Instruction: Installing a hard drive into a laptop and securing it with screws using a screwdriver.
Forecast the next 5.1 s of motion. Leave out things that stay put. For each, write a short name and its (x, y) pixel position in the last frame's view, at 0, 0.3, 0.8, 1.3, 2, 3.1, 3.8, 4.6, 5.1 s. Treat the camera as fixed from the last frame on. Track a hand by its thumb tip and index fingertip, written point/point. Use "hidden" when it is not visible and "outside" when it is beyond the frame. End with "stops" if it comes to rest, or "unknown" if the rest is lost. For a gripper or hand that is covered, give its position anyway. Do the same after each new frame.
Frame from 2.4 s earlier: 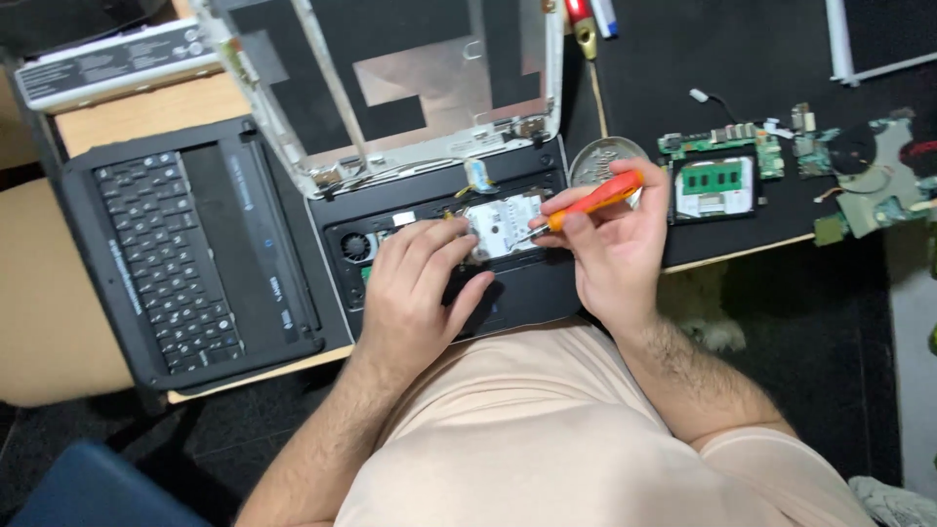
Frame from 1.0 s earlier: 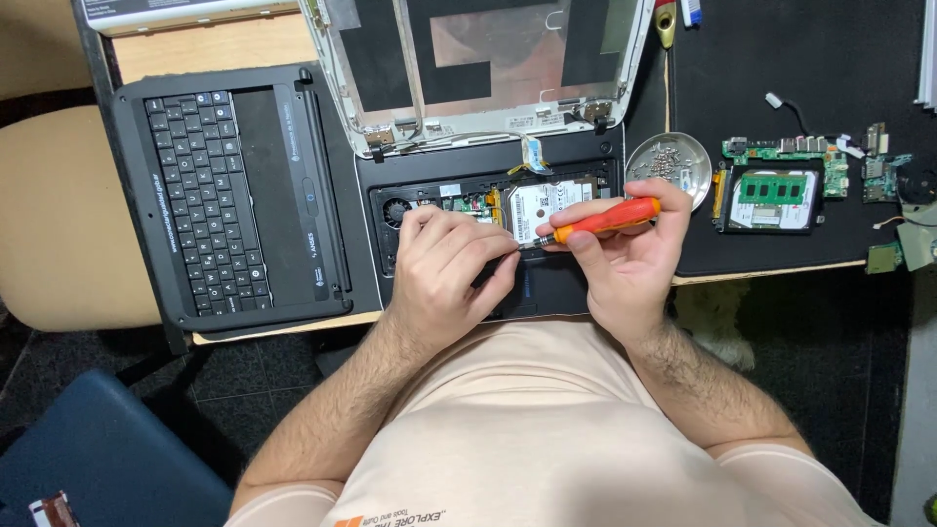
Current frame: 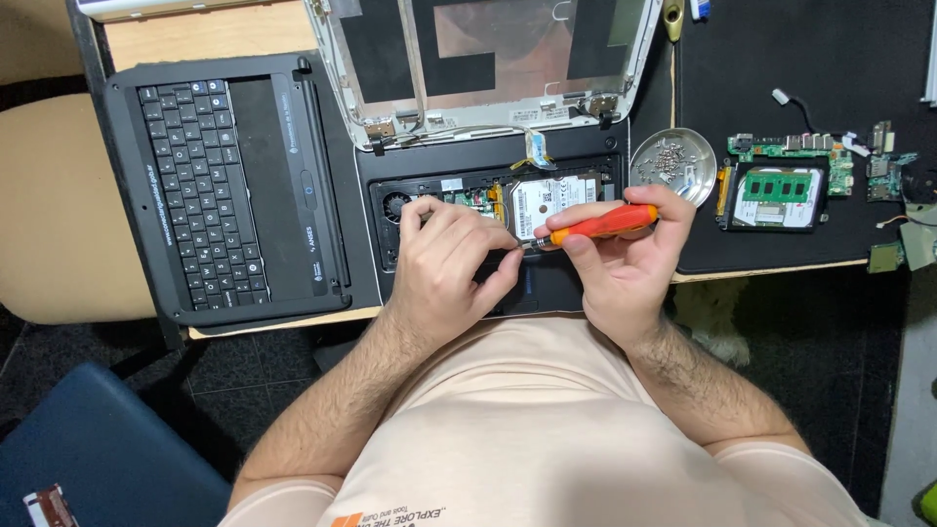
red and orange screwdriver: (594, 227) (595, 226) (608, 223) (587, 206) (398, 248) (391, 256) (390, 266) (390, 251) (387, 259)
left hand: (518, 246)/(512, 246) (522, 248)/(516, 239) (492, 294)/(475, 267) (403, 297)/(382, 295) (390, 300)/(375, 283) (390, 299)/(376, 284) (392, 298)/(377, 281) (384, 303)/(370, 287) (383, 302)/(370, 286)
right hand: (568, 235)/(632, 194) (566, 234)/(631, 193) (580, 233)/(673, 180) (570, 219)/(636, 167) (402, 260)/(395, 229) (400, 261)/(390, 244) (395, 269)/(384, 260) (395, 258)/(384, 222) (398, 260)/(389, 244)

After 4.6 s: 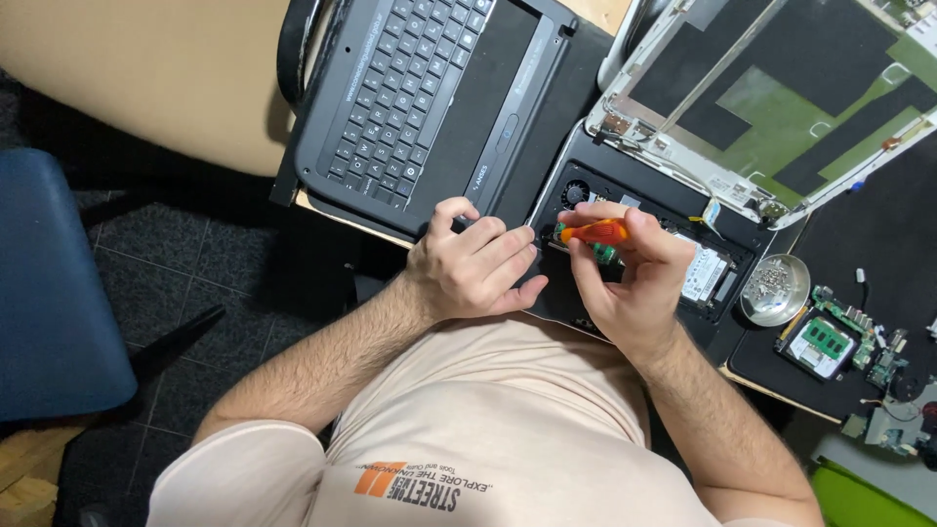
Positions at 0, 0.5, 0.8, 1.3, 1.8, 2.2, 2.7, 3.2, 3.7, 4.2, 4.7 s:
red and orange screwdriver: (590, 233) (586, 238) (585, 239) (578, 242) stops
left hand: (546, 273)/(529, 252) (545, 272)/(531, 251) (546, 272)/(532, 252) (546, 271)/(531, 252) (543, 266)/(530, 253) (531, 253)/(534, 252) (532, 245)/(534, 248) stops
right hand: (570, 239)/(630, 209) (573, 243)/(625, 230) (574, 244)/(623, 231) (556, 247)/(604, 239) (556, 241)/(586, 235) (557, 249)/(585, 246) (560, 246)/(590, 250) (563, 246)/(586, 244) (563, 250)/(587, 251) (558, 243)/(592, 240) (561, 242)/(594, 239)

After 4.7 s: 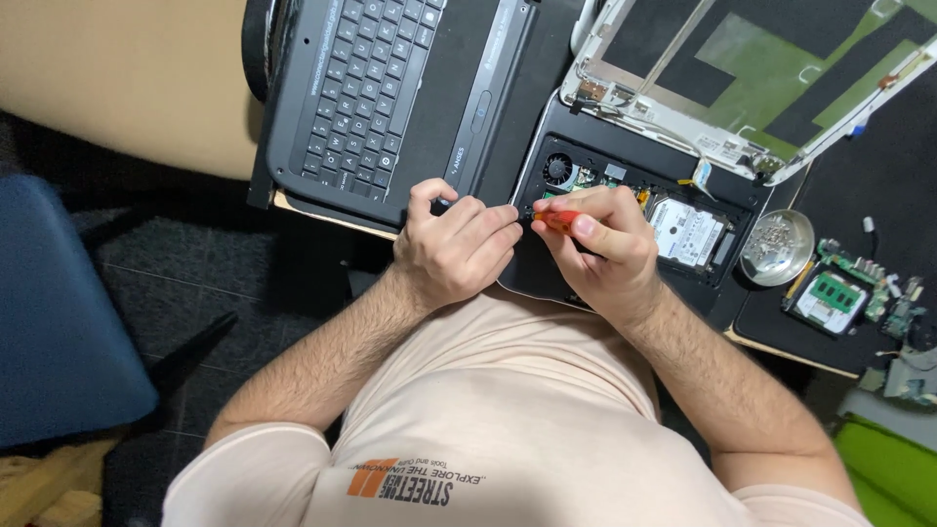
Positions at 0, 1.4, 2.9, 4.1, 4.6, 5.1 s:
red and orange screwdriver: (555, 220) (838, 293) (756, 249) (747, 262) (807, 270) (787, 299)
left hand: (518, 225)/(520, 228) (577, 255)/(566, 246) (664, 268)/(670, 241) (652, 259)/(645, 258) (651, 262)/(651, 246) (655, 264)/(656, 254)
right hand: (544, 220)/(572, 215) (803, 280)/(893, 309) (725, 255)/(824, 238) (706, 266)/(815, 264) (765, 259)/(882, 282) (749, 294)/(845, 315)

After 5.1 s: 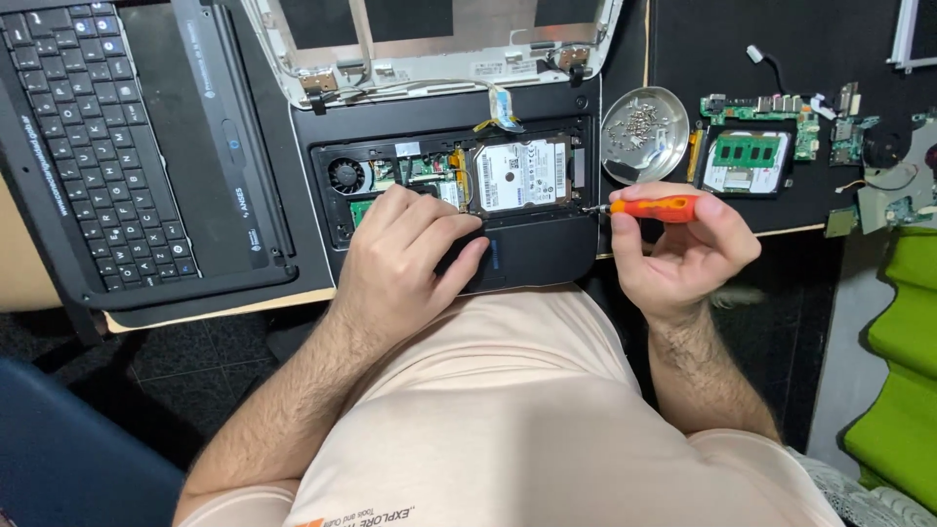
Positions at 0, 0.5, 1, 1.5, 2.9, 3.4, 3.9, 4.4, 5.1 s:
red and orange screwdriver: (647, 208) (633, 210) (639, 209) (632, 208) (630, 206) (624, 220) (619, 213) (624, 208) (617, 218)
left hand: (482, 236)/(480, 224) (482, 235)/(481, 225) (484, 237)/(480, 228) (481, 238)/(480, 228) (487, 241)/(483, 232) (489, 240)/(485, 232) (478, 234)/(479, 233) (455, 221)/(460, 225) (464, 228)/(469, 234)
right hand: (612, 215)/(706, 204) (600, 215)/(677, 205) (608, 215)/(688, 202) (604, 214)/(678, 200) (615, 207)/(659, 203) (601, 212)/(654, 214) (593, 214)/(643, 207) (600, 206)/(650, 197) (596, 213)/(634, 217)

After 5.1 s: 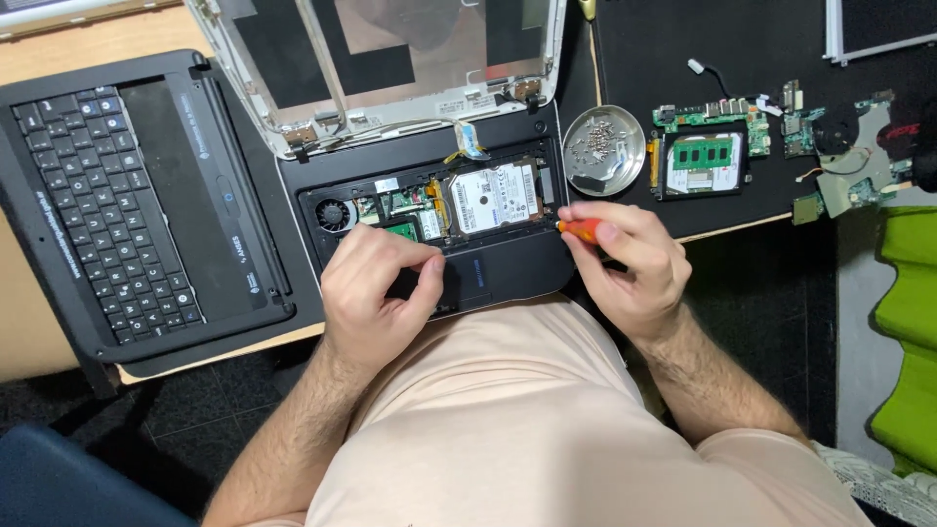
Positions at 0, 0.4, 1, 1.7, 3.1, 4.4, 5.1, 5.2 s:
red and orange screwdriver: (578, 228) (590, 229) (583, 228) (576, 234) (657, 173) (498, 211) (415, 172) (413, 172)
left hand: (438, 252)/(444, 257) (440, 251)/(448, 256) (441, 253)/(449, 258) (443, 254)/(449, 260) (396, 253)/(401, 273) (427, 243)/(413, 235) (445, 245)/(390, 209) (445, 244)/(389, 208)
right hand: (560, 226)/(591, 226) (568, 223)/(597, 223) (562, 222)/(595, 223) (555, 226)/(585, 230) (635, 172)/(722, 166) (480, 220)/(547, 188) (412, 182)/(430, 154) (412, 183)/(429, 155)

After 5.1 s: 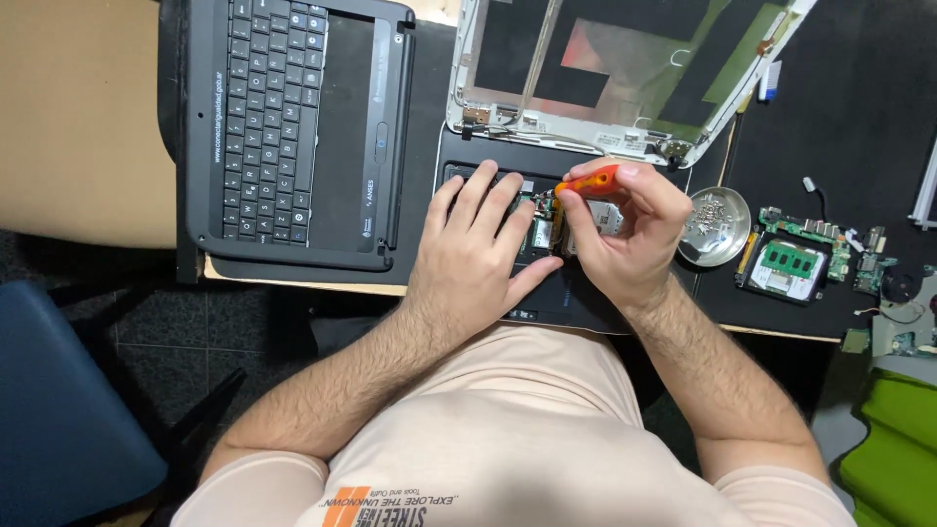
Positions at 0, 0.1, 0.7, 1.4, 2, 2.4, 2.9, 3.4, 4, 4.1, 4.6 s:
right hand: (566, 192)/(621, 174) (563, 192)/(618, 175) (552, 196)/(595, 185) (559, 189)/(609, 174) (555, 199)/(600, 185) stops

